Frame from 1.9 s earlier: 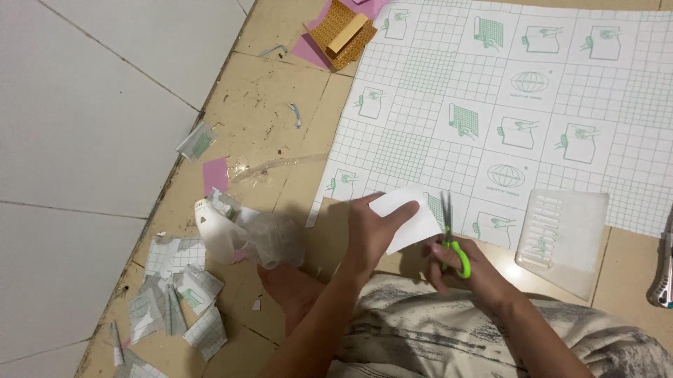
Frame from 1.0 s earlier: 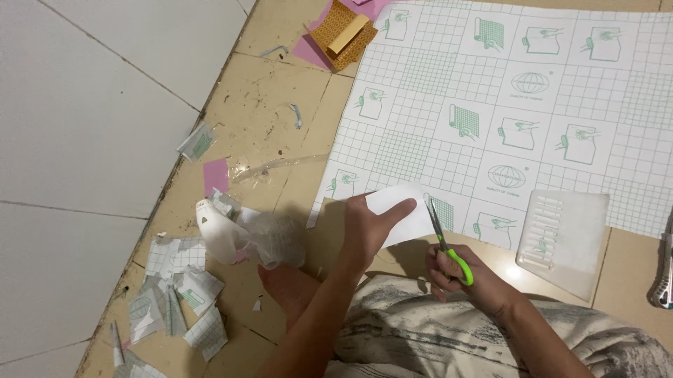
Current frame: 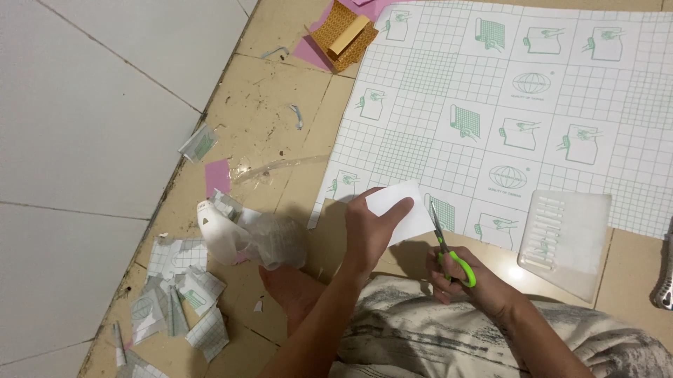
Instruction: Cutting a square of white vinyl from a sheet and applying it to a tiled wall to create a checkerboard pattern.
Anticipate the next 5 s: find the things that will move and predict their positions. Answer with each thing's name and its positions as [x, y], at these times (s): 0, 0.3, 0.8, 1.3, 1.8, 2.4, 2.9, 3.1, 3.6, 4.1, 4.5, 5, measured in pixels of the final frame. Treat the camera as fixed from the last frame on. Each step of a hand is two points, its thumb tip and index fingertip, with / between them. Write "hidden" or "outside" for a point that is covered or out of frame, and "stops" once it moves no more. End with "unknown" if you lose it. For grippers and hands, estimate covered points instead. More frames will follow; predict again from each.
left hand: [407, 205]/[398, 197] [408, 207]/[396, 195] [418, 213]/[408, 199] [418, 215]/[406, 200] [417, 216]/[404, 200] [417, 213]/[405, 198] [417, 214]/[410, 203] [420, 216]/[411, 206] [418, 216]/[409, 202] [417, 216]/[410, 201] [420, 218]/[413, 203] [413, 218]/[412, 202]
right hand: [446, 248]/[428, 275] [444, 250]/[435, 278] [442, 248]/[438, 275] [445, 248]/[443, 281] [441, 247]/[443, 280] [437, 265]/[450, 274] [441, 246]/[446, 278] [446, 244]/[448, 279] [437, 248]/[455, 276] [437, 247]/[446, 277] [447, 245]/[448, 277] [450, 247]/[445, 277]

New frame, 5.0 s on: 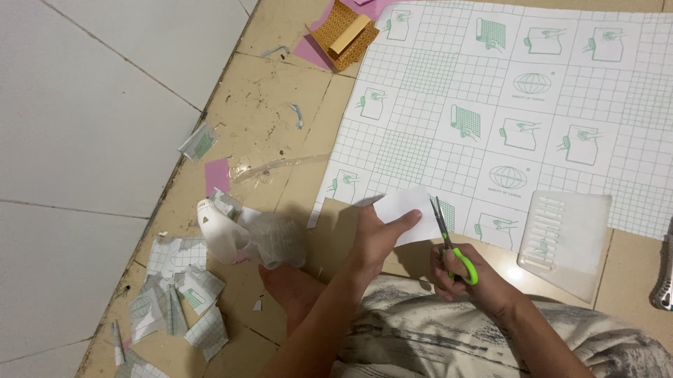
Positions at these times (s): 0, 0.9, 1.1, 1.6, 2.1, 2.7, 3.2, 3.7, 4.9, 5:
green-handled scissors: [448, 243] [451, 243] [452, 243] [451, 242] [451, 243] [450, 243] [469, 229] [450, 242] stops
left hand: [412, 218]/[411, 201] [425, 221]/[416, 205] [425, 222]/[416, 206] [426, 223]/[415, 209] [418, 214]/[411, 206] [419, 216]/[416, 214] [424, 222]/[404, 201] [420, 220]/[416, 214] [419, 215]/[416, 212] [416, 213]/[413, 209]
right hand: [449, 246]/[445, 277] [451, 245]/[447, 277] [451, 243]/[448, 274] [438, 245]/[449, 274] [444, 244]/[447, 277] [434, 250]/[455, 276] [461, 228]/[451, 258] [448, 244]/[447, 280] [444, 242]/[441, 273] [443, 243]/[447, 278]

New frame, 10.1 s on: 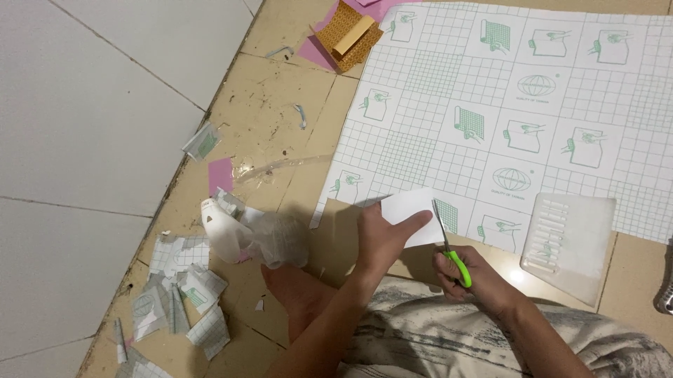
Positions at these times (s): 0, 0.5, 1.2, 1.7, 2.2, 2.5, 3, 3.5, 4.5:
small white vinyl square: [412, 217] [414, 220] [405, 212] [411, 215] [410, 210] [408, 210] [408, 209] [430, 216] [428, 222]
green-handled scissors: [448, 247] [448, 245] [447, 247] [449, 245] [451, 246] [449, 249] [447, 244] [467, 235] [459, 244]
left hand: [423, 218]/[413, 208] [426, 219]/[415, 208] [414, 212]/[402, 203] [426, 218]/[407, 204] [427, 220]/[412, 203] [425, 219]/[410, 202] [424, 224]/[404, 202] [438, 219]/[414, 198] [433, 225]/[426, 216]
right hand: [437, 251]/[449, 281] [439, 248]/[448, 281] [441, 254]/[449, 278] [439, 249]/[448, 278] [441, 248]/[449, 275] [444, 251]/[448, 281] [437, 253]/[440, 276] [452, 241]/[438, 253] [444, 247]/[432, 262]

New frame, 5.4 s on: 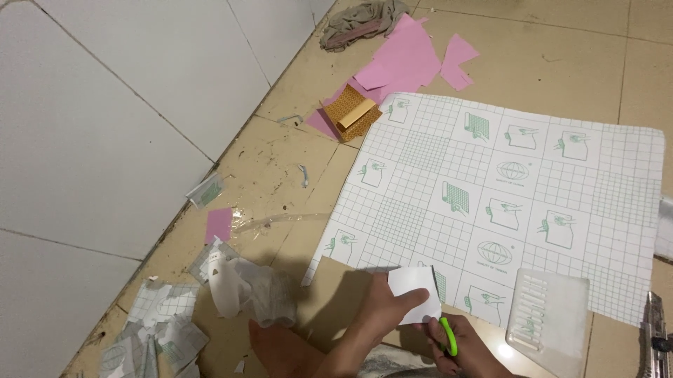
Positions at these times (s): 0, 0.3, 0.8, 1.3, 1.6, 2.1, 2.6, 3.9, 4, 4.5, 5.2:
small white vinyl square: [414, 295] [415, 295] [414, 293] [413, 296] [419, 325] [423, 299] [407, 286] [409, 299] [410, 313] [428, 295] [410, 277]
green-handled scissors: [442, 315] [443, 312] [443, 315] [445, 311] [469, 300] [473, 300] [445, 315] [468, 301] [473, 298] [491, 302] [442, 314]
left hand: [420, 297]/[409, 283] [419, 298]/[411, 288] [418, 296]/[409, 284] [420, 303]/[399, 281] [419, 338]/[411, 304] [418, 295]/[411, 275] [407, 275]/[403, 274] [411, 293]/[405, 284] [418, 307]/[398, 288] [429, 299]/[425, 293] [417, 288]/[413, 284]
right hand: [433, 318]/[420, 342] [433, 315]/[429, 340] [435, 316]/[421, 336] [434, 313]/[433, 337] [443, 304]/[437, 306] [442, 307]/[447, 302] [430, 321]/[428, 343] [448, 300]/[439, 312] [446, 299]/[437, 304] [455, 299]/[459, 297] [435, 318]/[428, 341]

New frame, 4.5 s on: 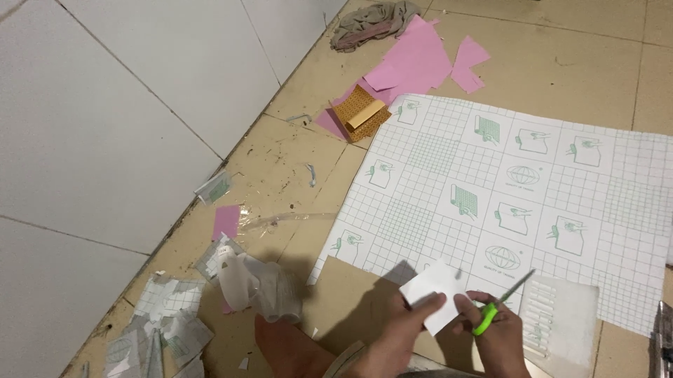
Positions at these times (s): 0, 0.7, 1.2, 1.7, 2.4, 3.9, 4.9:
small white vinyl square: [433, 296] [416, 278] [411, 275] [411, 276] [411, 277] [413, 278] [418, 285]
green-handled scissors: [497, 305] [447, 316] [446, 319] [446, 319] [447, 319] [448, 316] [451, 314]
left hand: [435, 300]/[431, 294] [424, 289]/[419, 285] [422, 294]/[416, 284] [422, 296]/[415, 284] [422, 296]/[416, 285] [425, 297]/[418, 283] [429, 306]/[422, 289]
right hand: [460, 300]/[464, 299] [441, 319]/[433, 342] [442, 324]/[435, 344] [437, 326]/[439, 350] [440, 324]/[438, 345] [440, 323]/[445, 349] [442, 325]/[448, 344]

